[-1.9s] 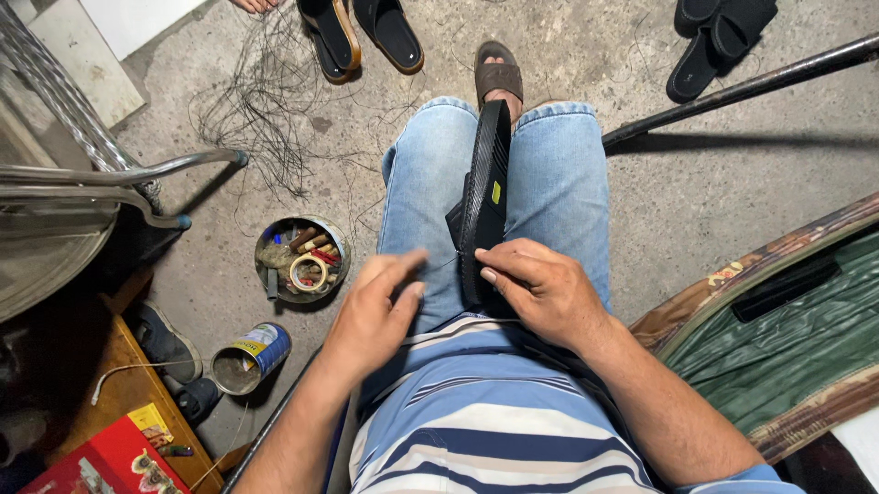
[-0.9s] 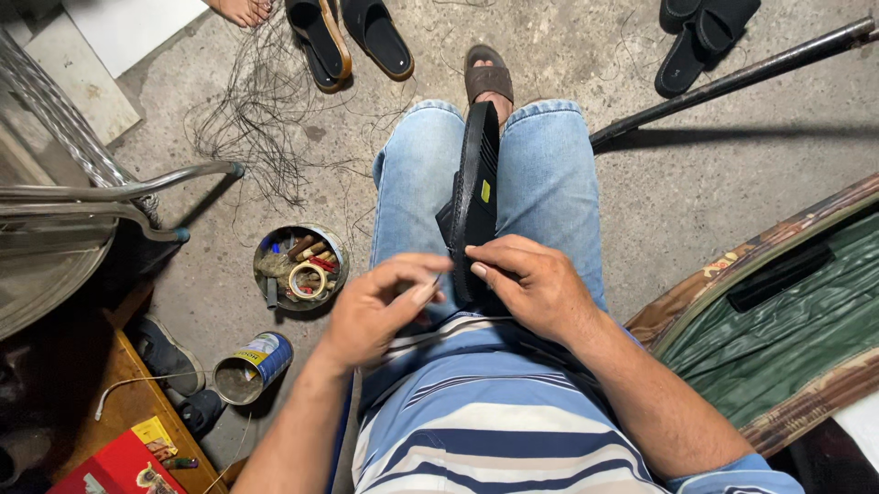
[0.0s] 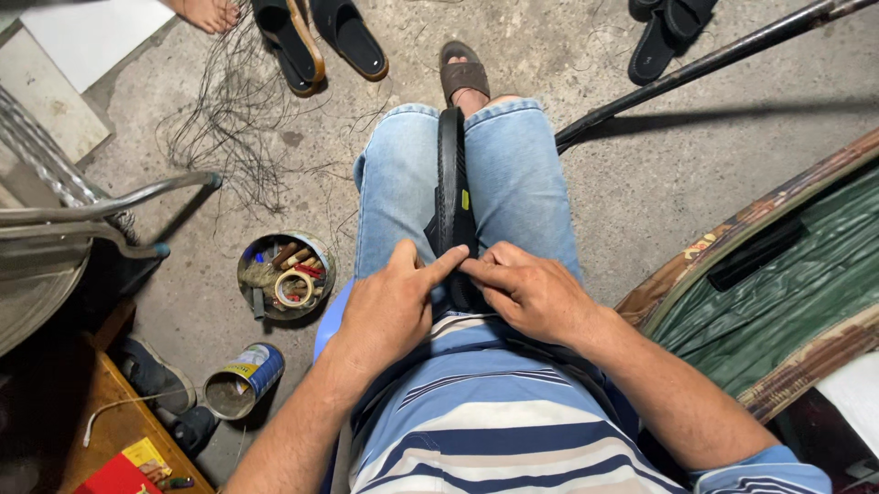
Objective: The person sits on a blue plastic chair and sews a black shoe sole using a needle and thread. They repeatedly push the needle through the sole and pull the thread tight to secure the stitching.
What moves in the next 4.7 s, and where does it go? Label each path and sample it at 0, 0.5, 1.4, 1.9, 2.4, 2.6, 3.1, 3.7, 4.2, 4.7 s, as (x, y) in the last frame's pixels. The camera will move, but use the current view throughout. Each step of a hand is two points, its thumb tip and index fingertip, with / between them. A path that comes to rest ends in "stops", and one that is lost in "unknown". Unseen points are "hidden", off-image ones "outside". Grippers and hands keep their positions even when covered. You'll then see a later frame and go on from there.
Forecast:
black slide sandal: (453, 206) (451, 205) (460, 208) (500, 247) (497, 314) (567, 381) (542, 273) (462, 223) (471, 269) (508, 236)
wooden-handled stitching awl: hidden hidden hidden (533, 218) (559, 276) (593, 305) (546, 275) (502, 247) (524, 270) (564, 225)
black sewing thread: hidden hidden hidden hidden hidden hidden (375, 216) (501, 244) (593, 264) (387, 299)
left hand: (420, 294)/(462, 254) (467, 288)/(469, 253) (475, 280)/(474, 262) (514, 348)/(520, 336) (394, 189)/(432, 106) (489, 213)/(560, 245) (236, 252)/(277, 254) (89, 342)/(59, 317) (476, 273)/(466, 219) (520, 245)/(501, 201)
right hand: (478, 287)/(460, 268) (543, 274)/(514, 242) (859, 291)/outside (500, 229)/(517, 179) (515, 285)/(511, 221) (556, 339)/(519, 286) (542, 265)/(522, 185) (471, 243)/(485, 193) (493, 262)/(490, 240) (522, 229)/(522, 197)

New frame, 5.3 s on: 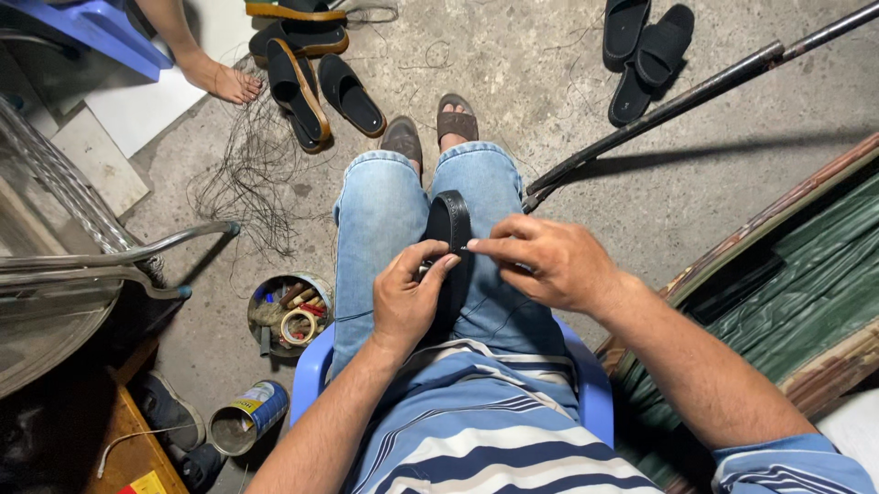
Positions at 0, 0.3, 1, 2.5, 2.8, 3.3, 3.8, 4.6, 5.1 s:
black slide sandal: (449, 258) (449, 256) (448, 243) (436, 253) (435, 253) (419, 255) stops
wooden-handled stitching awl: hidden hidden hidden (511, 251) (469, 258) (780, 199) (506, 234) hidden hidden
black sewing thread: (352, 316) (354, 315) (358, 310) (468, 246) (425, 262) (504, 285) (461, 284) (372, 232) hidden
left hand: (455, 258)/(446, 248) (456, 256)/(451, 250) (465, 250)/(463, 244) (431, 260)/(429, 222) (424, 278)/(421, 233) (390, 255)/(403, 248) (326, 258)/(344, 282) (214, 206)/(223, 208) (437, 261)/(430, 235)
right hand: (499, 267)/(478, 249) (490, 257)/(471, 245) (484, 248)/(471, 239) (479, 254)/(477, 247) (452, 259)/(436, 254) (822, 148)/(838, 143) (481, 235)/(475, 232) (484, 255)/(457, 229) (468, 251)/(447, 244)

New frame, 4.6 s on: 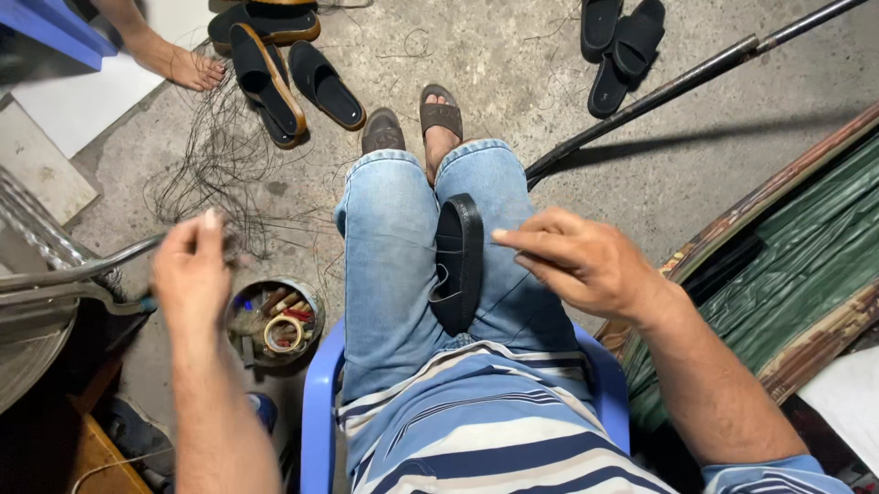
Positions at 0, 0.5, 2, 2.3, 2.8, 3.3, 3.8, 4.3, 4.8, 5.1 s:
wooden-handled stitching awl: hidden hidden (479, 251) (545, 232) (529, 269) (835, 163) (521, 237) (528, 248) (483, 251) hidden
black sewing thread: (385, 239) hidden (366, 235) (518, 239) (371, 231) (508, 290) (500, 292) (388, 219) (357, 252) (358, 259)
left hand: (213, 218)/(221, 219) (468, 269)/(460, 242) (461, 266)/(467, 231) (459, 253)/(488, 227) (442, 290)/(449, 253) (422, 273)/(434, 265) (351, 298)/(375, 313) (451, 276)/(454, 227) (235, 253)/(234, 258) (463, 275)/(456, 253)
right hand: (524, 262)/(498, 237) (503, 257)/(480, 251) (493, 265)/(482, 250) (589, 265)/(555, 232) (513, 242)/(497, 252) outside (491, 241)/(486, 239) (498, 255)/(497, 260) (519, 268)/(482, 247) (502, 262)/(472, 250)

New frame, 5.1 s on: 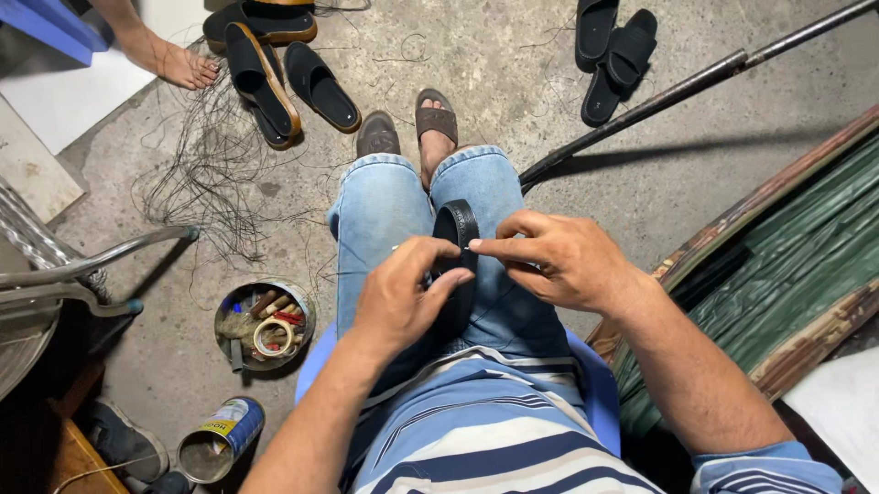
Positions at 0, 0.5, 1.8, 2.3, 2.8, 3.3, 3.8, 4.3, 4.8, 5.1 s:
wooden-handled stitching awl: hidden hidden hidden (527, 234) (550, 226) (573, 218) (526, 240) (500, 207) hidden hidden
black sewing thread: (358, 257) (360, 271) (517, 233) (483, 247) (438, 259) (499, 250) (447, 241) (414, 244) (379, 248) (358, 250)
left hand: (466, 273)/(459, 251) (473, 248)/(473, 244) (475, 240)/(494, 220) (450, 269)/(446, 220) (425, 248)/(429, 219) (421, 276)/(437, 270) (455, 266)/(461, 235) (377, 226)/(394, 232) (456, 265)/(450, 241) (464, 252)/(462, 244)
right hand: (505, 261)/(475, 248) (506, 257)/(483, 241) (583, 252)/(539, 224) (496, 238)/(493, 234) (451, 252)/(444, 245) (548, 218)/(555, 168) (490, 245)/(485, 240) (523, 222)/(499, 212) (498, 251)/(473, 242) (505, 244)/(480, 239)

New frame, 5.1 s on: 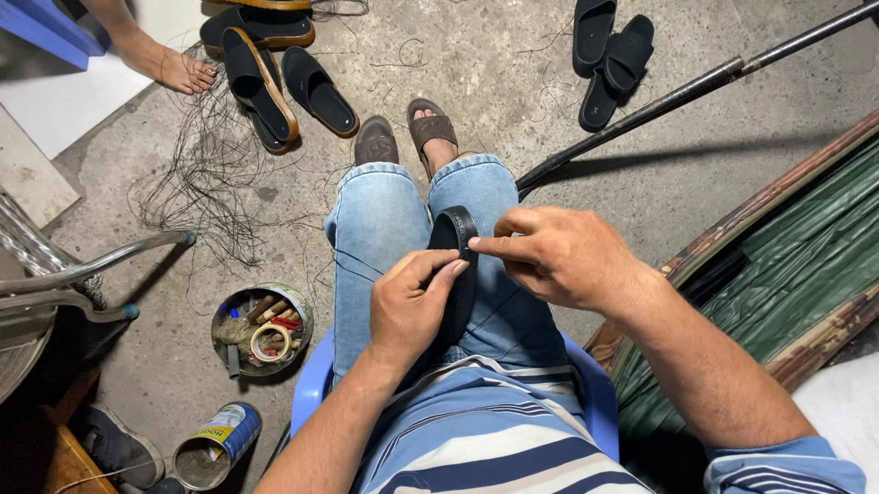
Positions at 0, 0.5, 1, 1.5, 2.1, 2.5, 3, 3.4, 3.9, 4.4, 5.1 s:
black slide sandal: (455, 269) (460, 260) (464, 268) (464, 275) (454, 275) (452, 277) (452, 277) (458, 280) (455, 278) (456, 264) (467, 256)
wooden-handled stitching awl: hidden hidden hidden hidden hidden (844, 149) (521, 244) (532, 245) (485, 248) (484, 242) (482, 234)
black sewing thread: (354, 261) (356, 262) (346, 266) (510, 235) (500, 247) (496, 252) (470, 247) (437, 241) (375, 253) (355, 258) (361, 258)
left hand: (462, 263)/(459, 254) (472, 254)/(474, 245) (465, 261)/(476, 247) (467, 247)/(487, 222) (440, 280)/(433, 221) (411, 282)/(429, 267) (389, 272)/(410, 262) (444, 275)/(451, 231) (257, 251)/(251, 255) (465, 256)/(463, 249) (484, 250)/(485, 242)
right hand: (503, 255)/(478, 250) (498, 252)/(481, 240) (491, 255)/(478, 244) (574, 247)/(528, 224) (454, 273)/(445, 262) (869, 102)/outside (489, 251)/(478, 241) (498, 252)/(497, 253) (513, 258)/(490, 246) (505, 253)/(480, 246) (498, 242)/(494, 233)

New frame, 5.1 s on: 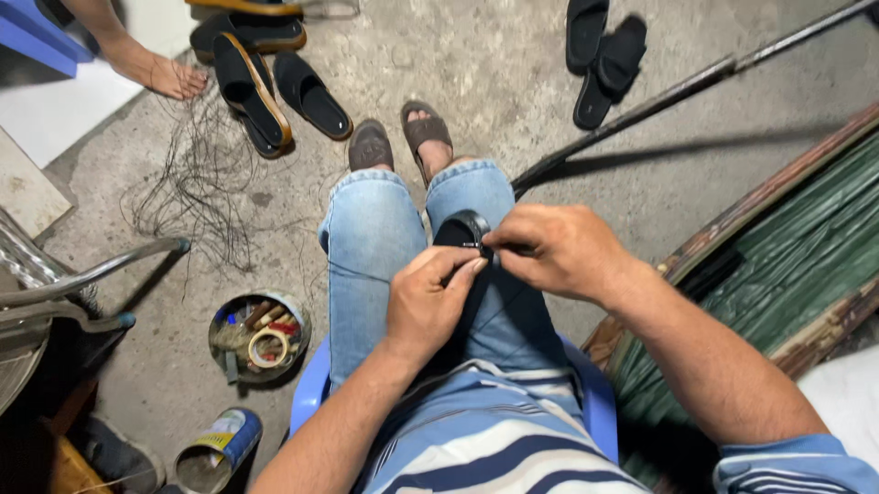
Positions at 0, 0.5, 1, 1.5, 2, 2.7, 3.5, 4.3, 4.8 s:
black slide sandal: (463, 268) (469, 278) (459, 288) (451, 287) (451, 293) (451, 293) (453, 287) (458, 300) (457, 287)
wooden-handled stitching awl: (478, 246) (484, 251) (538, 227) (529, 234) (473, 264) (518, 246) (519, 281) hidden hidden
black sewing thread: (357, 272) (348, 270) (511, 239) (479, 248) (437, 274) (435, 275) (432, 276) (379, 284) (355, 299)
left hand: (479, 262)/(481, 253) (463, 256)/(477, 241) (472, 249)/(487, 237) (447, 291)/(443, 257) (430, 273)/(428, 242) (411, 317)/(425, 325) (464, 309)/(440, 257) (194, 275)/(183, 265) (472, 305)/(470, 295)
right hand: (494, 253)/(489, 245) (496, 259)/(486, 252) (590, 249)/(542, 226) (495, 244)/(493, 241) (449, 278)/(442, 267) (490, 248)/(485, 245) (481, 288)/(479, 285) (534, 278)/(511, 259) (510, 306)/(488, 294)

